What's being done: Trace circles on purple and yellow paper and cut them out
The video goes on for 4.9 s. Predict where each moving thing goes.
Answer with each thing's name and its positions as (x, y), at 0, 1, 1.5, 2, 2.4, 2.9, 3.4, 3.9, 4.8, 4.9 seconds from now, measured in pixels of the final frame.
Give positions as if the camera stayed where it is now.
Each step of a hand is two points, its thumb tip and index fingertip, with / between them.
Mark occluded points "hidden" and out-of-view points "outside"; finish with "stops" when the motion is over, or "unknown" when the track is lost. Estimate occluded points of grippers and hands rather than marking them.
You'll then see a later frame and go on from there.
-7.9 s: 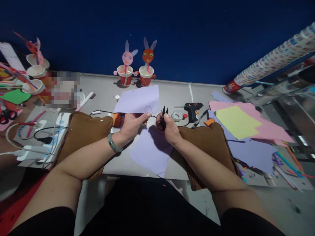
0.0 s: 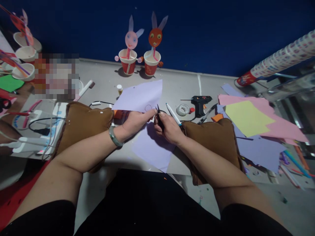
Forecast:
purple paper sheet with traced circles: (141, 97) (142, 96) (146, 94) (150, 92) (153, 90) (155, 90) (156, 90) (158, 92) stops

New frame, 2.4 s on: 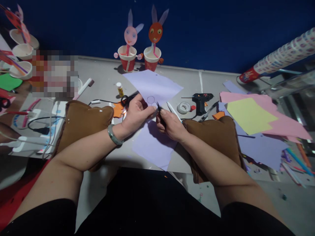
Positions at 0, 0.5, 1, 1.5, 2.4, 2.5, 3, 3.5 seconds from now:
purple paper sheet with traced circles: (154, 88) (155, 87) (156, 88) (159, 90) (159, 92) stops
left hand: (162, 106)/(152, 101) (160, 107)/(154, 100) (159, 107)/(154, 98) (157, 106)/(156, 91) stops

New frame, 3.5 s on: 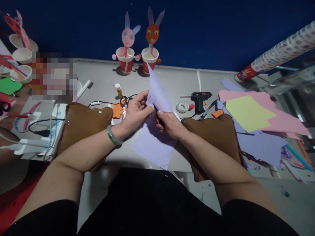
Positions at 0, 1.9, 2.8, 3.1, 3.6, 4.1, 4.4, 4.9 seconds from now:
purple paper sheet with traced circles: (158, 93) (187, 141) (187, 149) (167, 145) (174, 99) (170, 83) (170, 86) (173, 86)
small black thread snips: (157, 112) hidden hidden hidden (161, 127) stops
large black-handled scissors: (124, 106) (124, 106) (132, 112) (152, 89) (230, 58) (196, 87) (196, 92) (197, 93)
left hand: (158, 108)/(156, 93) (157, 124)/(164, 126) (160, 137)/(168, 141) (162, 141)/(165, 141) (153, 100)/(147, 102) (153, 97)/(144, 97) (153, 98)/(148, 101) (156, 103)/(150, 105)
right hand: (158, 109)/(159, 122) (135, 104)/(134, 103) (140, 99)/(142, 103) (162, 85)/(164, 87) (208, 65)/(208, 73) (172, 97)/(184, 96) (177, 96)/(190, 95) (177, 96)/(191, 96)

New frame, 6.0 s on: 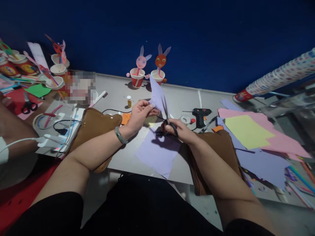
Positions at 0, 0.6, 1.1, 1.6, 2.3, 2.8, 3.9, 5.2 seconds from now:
purple paper sheet with traced circles: (158, 95) (150, 101) (153, 104) (160, 114) (165, 105) (169, 102) (175, 103) (166, 102)
large black-handled scissors: (167, 120) (164, 124) (165, 124) (170, 128) (171, 126) (169, 125) (165, 124) (166, 123)
left hand: (155, 103)/(149, 106) (152, 101)/(147, 104) (158, 107)/(152, 110) (154, 103)/(147, 106) (157, 106)/(149, 108) (157, 103)/(150, 106) (156, 105)/(152, 108) (160, 108)/(152, 110)
right hand: (163, 127)/(165, 130) (162, 133)/(166, 135) (165, 130)/(166, 135) (172, 138)/(176, 139) (173, 134)/(176, 138) (170, 133)/(174, 138) (165, 129)/(167, 138) (167, 129)/(167, 136)

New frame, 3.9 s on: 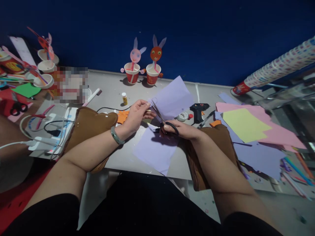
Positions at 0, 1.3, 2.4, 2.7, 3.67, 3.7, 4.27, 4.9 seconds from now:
purple paper sheet with traced circles: (172, 98) (162, 99) (163, 98) (163, 97) (163, 95) (164, 95) (164, 98) (162, 99)
left hand: (152, 102)/(148, 105) (156, 104)/(148, 107) stops
right hand: (161, 126)/(164, 135) (163, 126)/(164, 133) (163, 126)/(167, 130) (164, 126)/(168, 130) (165, 127)/(169, 130) stops

